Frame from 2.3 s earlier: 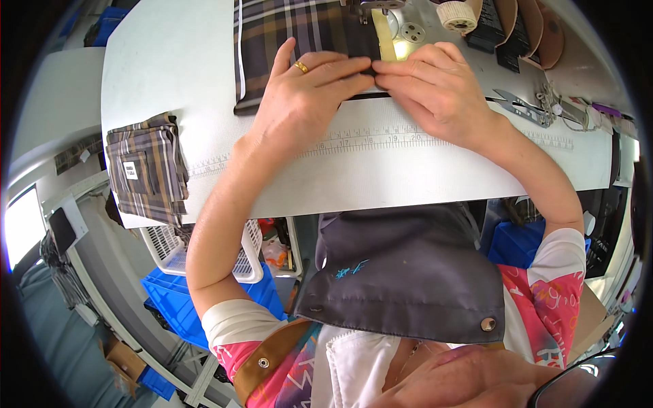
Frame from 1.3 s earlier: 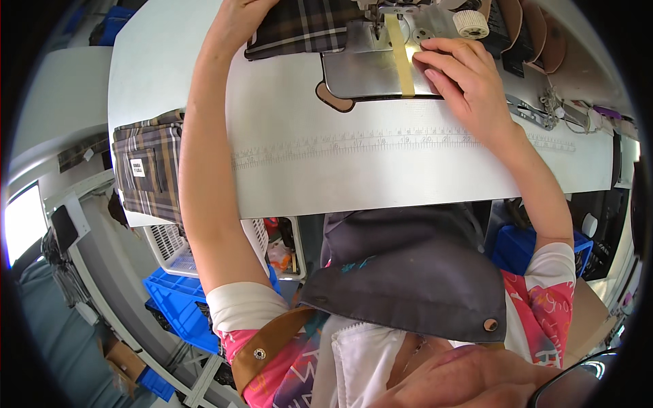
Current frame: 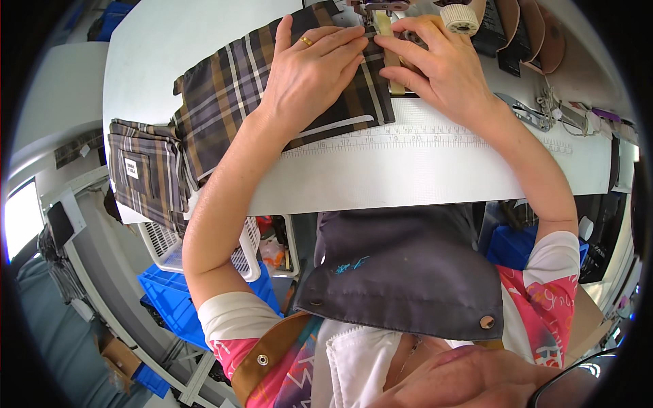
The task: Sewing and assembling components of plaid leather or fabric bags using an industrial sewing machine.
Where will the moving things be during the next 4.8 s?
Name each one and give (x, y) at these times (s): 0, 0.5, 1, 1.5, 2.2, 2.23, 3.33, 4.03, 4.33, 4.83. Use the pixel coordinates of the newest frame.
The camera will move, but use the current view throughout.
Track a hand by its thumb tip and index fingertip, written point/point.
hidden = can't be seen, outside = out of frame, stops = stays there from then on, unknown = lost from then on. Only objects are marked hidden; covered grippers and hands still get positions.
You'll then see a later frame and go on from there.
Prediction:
brown plaid fabric bag body: (273, 90) (270, 86) (271, 100) (281, 108) (290, 120) (290, 120) (273, 102) (266, 88) (265, 83) (268, 80)
left hand: (356, 57)/(362, 42) (353, 52)/(359, 37) (353, 72)/(360, 56) (362, 68)/(358, 49) (369, 59)/(367, 54) (368, 59)/(367, 54) (352, 61)/(365, 51) (360, 56)/(360, 41) (359, 50)/(359, 36) (357, 100)/(364, 76)
right hand: (391, 69)/(379, 37) (383, 72)/(378, 33) (394, 93)/(385, 71) (395, 85)/(404, 70) (388, 78)/(408, 79) (388, 78)/(408, 78) (383, 59)/(387, 46) (402, 54)/(377, 32) (382, 71)/(389, 35) (401, 105)/(384, 83)

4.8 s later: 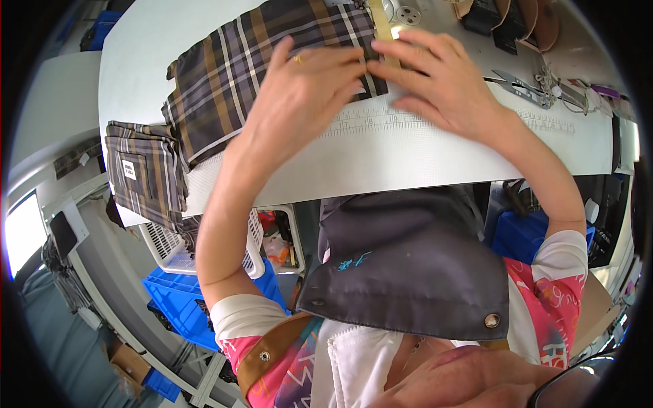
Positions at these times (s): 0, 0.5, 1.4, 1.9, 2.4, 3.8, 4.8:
brown plaid fabric bag body: (260, 69) (252, 73) (251, 75) (252, 75) (254, 84) (259, 79) (269, 73)
left hand: (353, 84)/(359, 60) (350, 75)/(348, 66) (357, 92)/(367, 80) (357, 92)/(365, 84) (358, 74)/(370, 64) (352, 81)/(367, 77) (358, 105)/(370, 95)
right hand: (399, 87)/(379, 65) (420, 73)/(396, 68) (373, 91)/(375, 99) (384, 73)/(374, 90) (389, 63)/(381, 87) (416, 61)/(411, 42) (407, 104)/(394, 94)

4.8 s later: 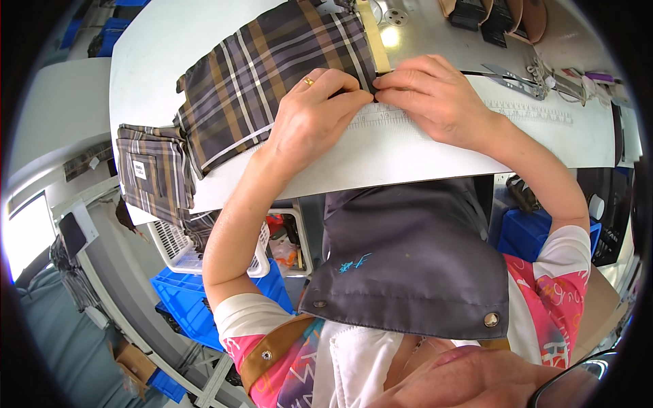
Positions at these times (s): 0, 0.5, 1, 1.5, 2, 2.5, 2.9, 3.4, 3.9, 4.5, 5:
brown plaid fabric bag body: (270, 78) (270, 77) (258, 48) (242, 40) (242, 40) (237, 37) (235, 30) (235, 30) (238, 28) (266, 104) (297, 119)
left hand: (355, 106)/(364, 96) (355, 103)/(365, 93) (343, 60)/(355, 49) (339, 33)/(353, 21) (329, 39)/(347, 28) (330, 22)/(350, 16) (326, 15)/(344, 11) (321, 19)/(344, 12) (327, 24)/(342, 15) (295, 134)/(285, 91) (358, 146)/(347, 141)
right hand: (402, 103)/(388, 94) (386, 60)/(364, 39) (390, 58)/(369, 40) (386, 36)/(372, 21) (390, 38)/(370, 25) (389, 29)/(370, 13) (389, 24)/(366, 10) (389, 24)/(368, 11) (390, 21)/(366, 14) (424, 69)/(412, 56) (398, 135)/(391, 121)

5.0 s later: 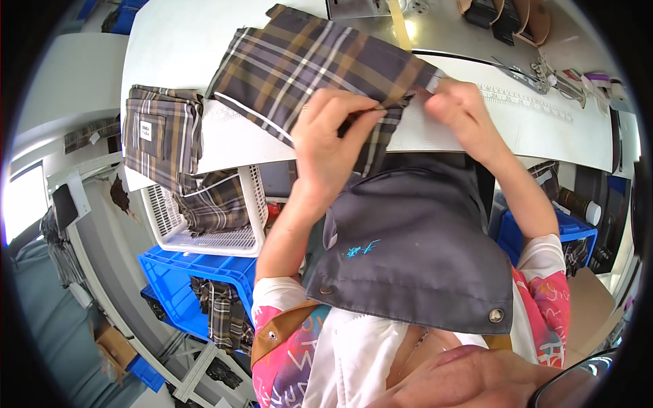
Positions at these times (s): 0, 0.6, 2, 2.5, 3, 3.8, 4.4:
brown plaid fabric bag body: (321, 80) (339, 76) (344, 65) (307, 61) (369, 106) (379, 128) (376, 141)
left hand: (376, 112)/(367, 104) (403, 114)/(385, 102) (375, 90)/(372, 79) (268, 44)/(278, 41) (312, 67)/(305, 63) (358, 72)/(354, 64) (358, 82)/(354, 77)
right hand: (417, 101)/(408, 92) (407, 100)/(405, 99) (439, 75)/(424, 75) (369, 22)/(350, 16) (403, 52)/(407, 47) (444, 63)/(433, 51) (451, 81)/(443, 76)

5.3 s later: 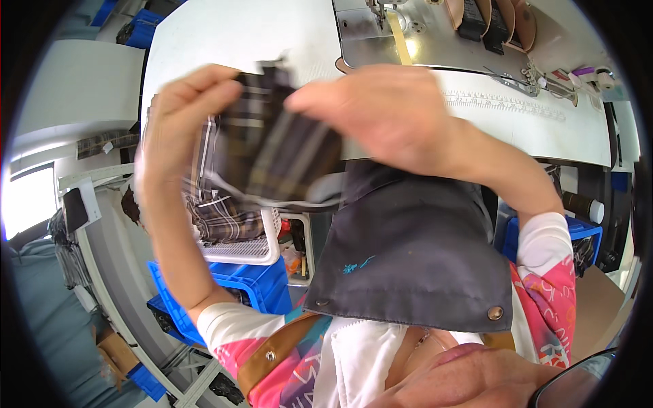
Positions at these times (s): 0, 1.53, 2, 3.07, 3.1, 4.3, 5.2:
brown plaid fabric bag body: (273, 138) (329, 58) (330, 54) (325, 23) (325, 22) (334, 114) (362, 99)
left hand: (240, 81)/(253, 78) (369, 23)/(365, 6) (372, 21)/(368, 3) outside outside (267, 131)/(287, 103) (317, 107)/(338, 89)
right hand: (329, 111)/(319, 91) (401, 69)/(399, 66) (400, 69)/(398, 66) (403, 48)/(397, 34) (406, 51)/(399, 37) (381, 122)/(368, 92) (368, 102)/(366, 70)

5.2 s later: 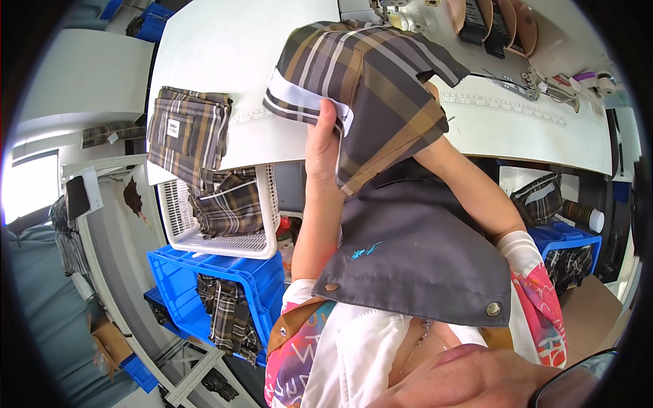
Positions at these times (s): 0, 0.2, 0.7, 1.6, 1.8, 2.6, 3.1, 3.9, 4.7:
brown plaid fabric bag body: (362, 97) (364, 88) (357, 113) (385, 99) (382, 96) (387, 104) (392, 107) (322, 96) (333, 72)
left hand: (319, 104)/(341, 88) (312, 111)/(319, 106) (311, 59)/(306, 59) (327, 48)/(330, 59) (316, 47)/(318, 60) (339, 59)/(334, 59) (350, 66)/(347, 65) (248, 54)/(257, 44) (371, 28)/(369, 18)
right hand: (368, 100)/(366, 69) (383, 88)/(375, 58) (369, 68)/(370, 55) (408, 46)/(416, 60) (407, 56)/(412, 58) (437, 53)/(428, 47) (448, 67)/(442, 63) (345, 63)/(333, 44) (403, 80)/(400, 74)

